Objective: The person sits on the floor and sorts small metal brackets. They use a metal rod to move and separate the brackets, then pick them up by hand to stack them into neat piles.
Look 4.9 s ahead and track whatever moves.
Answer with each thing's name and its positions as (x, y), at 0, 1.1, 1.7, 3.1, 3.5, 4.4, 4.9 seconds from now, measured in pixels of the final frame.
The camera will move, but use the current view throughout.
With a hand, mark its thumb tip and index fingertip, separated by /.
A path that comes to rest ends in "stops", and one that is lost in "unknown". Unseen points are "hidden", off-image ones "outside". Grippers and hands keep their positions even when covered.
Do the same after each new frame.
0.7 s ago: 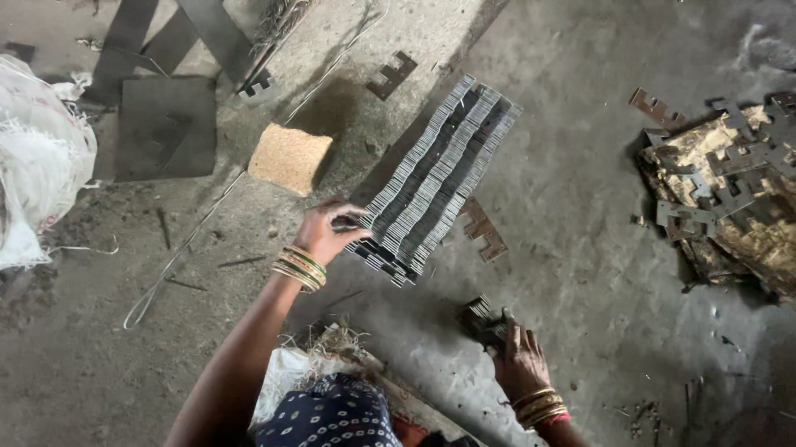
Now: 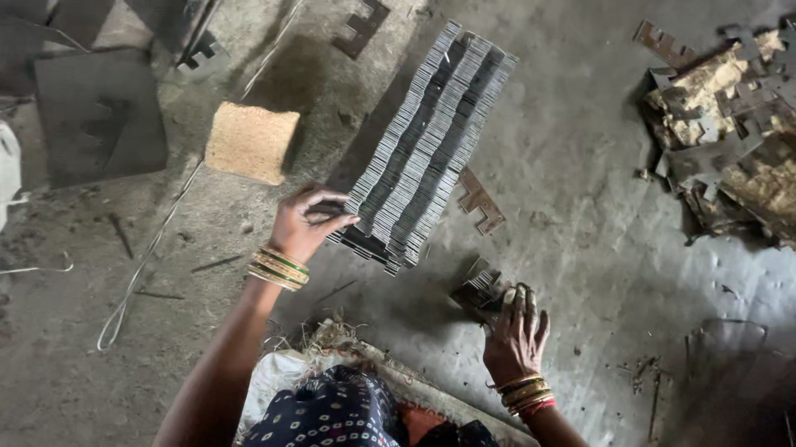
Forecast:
bunch of E-shaped metal brackets: (488, 296) (491, 302) (492, 306) (486, 314) (434, 264) (374, 251) (365, 254)
small bunch of dark metal brackets: (327, 209) (328, 207) (328, 209) (322, 209) (306, 209) hidden hidden
left hand: (353, 221)/(348, 200) (351, 219)/(343, 197) (351, 222)/(343, 198) (348, 221)/(339, 200) (327, 215)/(323, 199) (358, 212)/(338, 184) (357, 213)/(345, 185)
right hand: (487, 326)/(513, 292) (479, 322)/(510, 296) (472, 324)/(504, 293) (473, 325)/(481, 302) (432, 278)/(444, 260) (369, 264)/(387, 220) (368, 272)/(378, 214)

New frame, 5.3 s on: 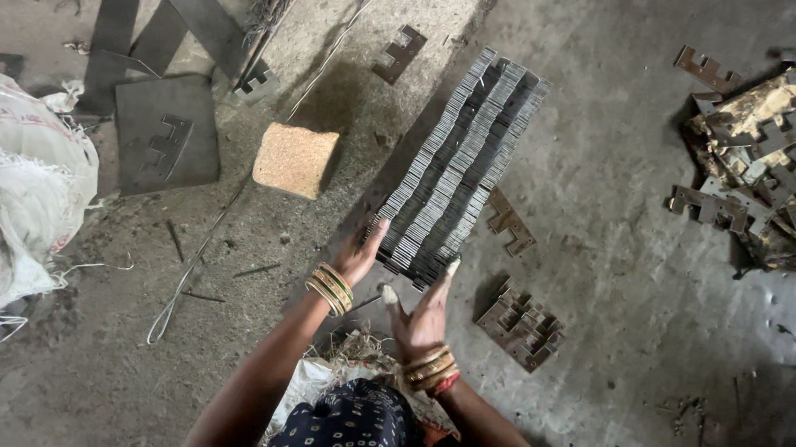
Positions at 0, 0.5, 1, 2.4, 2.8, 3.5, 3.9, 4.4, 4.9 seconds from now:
bunch of E-shaped metal brackets: (521, 325) (510, 316) (513, 320) (403, 259) (404, 263) hidden hidden hidden hidden
left hand: (383, 223)/(378, 211) (372, 219)/(376, 216) (377, 213)/(378, 215) (402, 220)/(383, 196) (393, 240)/(379, 201) (383, 221)/(386, 213) (381, 222)/(388, 223) (377, 226)/(386, 217) (371, 218)/(379, 214)
right hand: (387, 294)/(459, 264) (487, 337)/(516, 294) (504, 344)/(524, 316) (407, 276)/(416, 225) (394, 294)/(407, 246) (400, 326)/(459, 280) (396, 328)/(451, 274) (433, 323)/(428, 286) (494, 267)/(505, 245)

